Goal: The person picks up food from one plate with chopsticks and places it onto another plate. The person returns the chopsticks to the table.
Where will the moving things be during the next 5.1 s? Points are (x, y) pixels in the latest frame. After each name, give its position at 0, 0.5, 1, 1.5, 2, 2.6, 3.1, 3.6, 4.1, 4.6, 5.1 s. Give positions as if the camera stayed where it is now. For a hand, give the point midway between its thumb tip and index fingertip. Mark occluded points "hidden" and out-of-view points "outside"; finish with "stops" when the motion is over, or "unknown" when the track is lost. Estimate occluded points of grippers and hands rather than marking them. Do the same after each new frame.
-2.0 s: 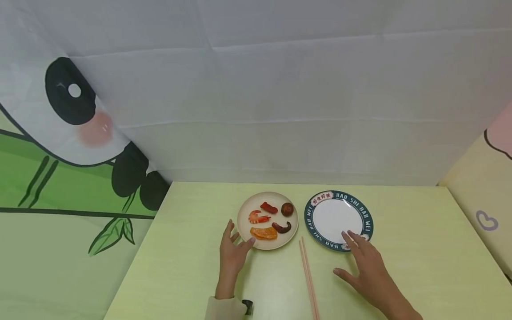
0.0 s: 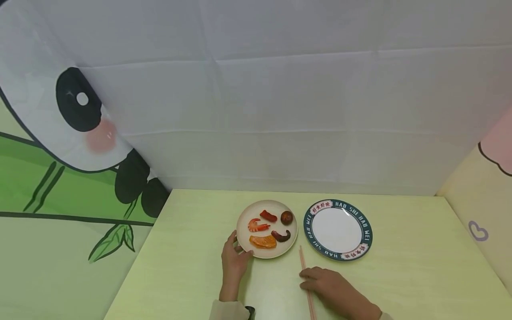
pair of wooden chopsticks: (308, 288) (309, 287) (308, 287) (305, 293) (302, 293) (290, 289) (304, 285) (324, 283) (334, 278) (345, 266) (347, 261)
right hand: (297, 288) (298, 286) (297, 289) (294, 296) (290, 294) (291, 278) (296, 271) (302, 274) (303, 267) (309, 252) (311, 250)

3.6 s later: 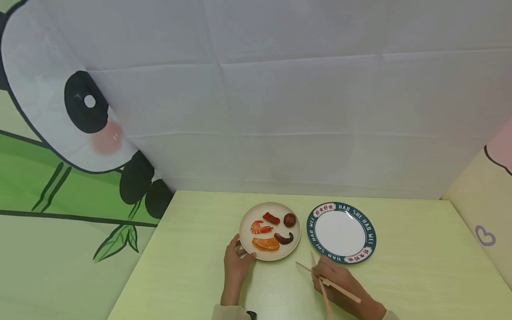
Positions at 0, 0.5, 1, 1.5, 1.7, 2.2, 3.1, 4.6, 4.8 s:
pair of wooden chopsticks: (326, 286) (337, 281) (348, 269) (350, 264) (349, 266) (341, 261) (332, 257) (321, 256) (319, 256)
right hand: (305, 276) (306, 270) (312, 255) (314, 252) (312, 253) (310, 247) (306, 241) (295, 243) (293, 243)

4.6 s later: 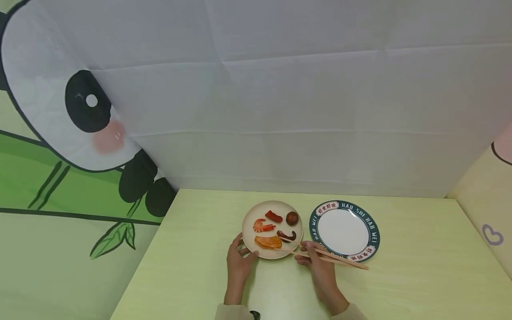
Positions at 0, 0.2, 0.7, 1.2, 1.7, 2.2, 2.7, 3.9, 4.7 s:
pair of wooden chopsticks: (323, 255) (321, 255) (316, 253) (312, 253) (311, 253) (311, 253) (310, 254) (315, 254) (323, 252)
orange chicken wing: (269, 242) (269, 242) (269, 242) (269, 242) (269, 242) (269, 241) (270, 242) (273, 240) (279, 235)

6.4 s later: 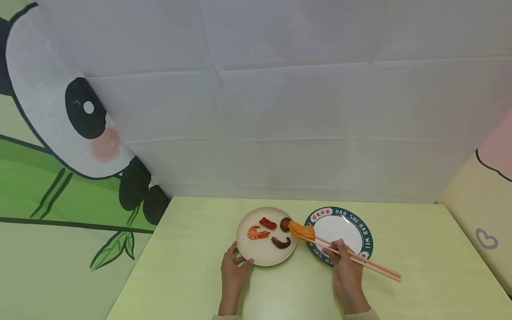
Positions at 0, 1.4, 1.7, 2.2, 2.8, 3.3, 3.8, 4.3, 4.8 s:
pair of wooden chopsticks: (352, 255) (377, 260) (380, 260) (384, 260) (389, 260) (392, 261) (395, 262) stops
orange chicken wing: (302, 231) (329, 228) (331, 228) (336, 227) (339, 227) (343, 228) (346, 228) stops
right hand: (329, 238) (355, 240) (358, 238) (363, 239) (367, 239) (369, 239) (371, 238) stops

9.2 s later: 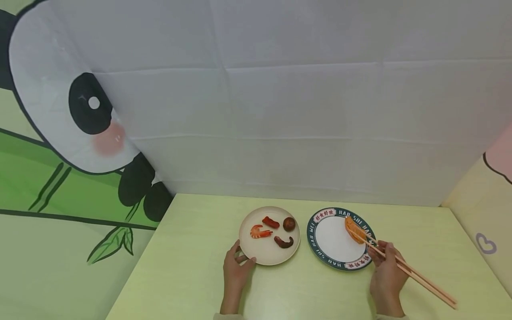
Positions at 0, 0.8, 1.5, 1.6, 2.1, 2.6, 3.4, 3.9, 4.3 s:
pair of wooden chopsticks: (402, 266) (380, 261) (366, 261) (364, 261) (356, 261) (347, 261) (338, 261) (332, 258) (329, 257)
right hand: (376, 239) (356, 240) (340, 240) (338, 240) (330, 241) (320, 242) (313, 244) (305, 245) (302, 243)

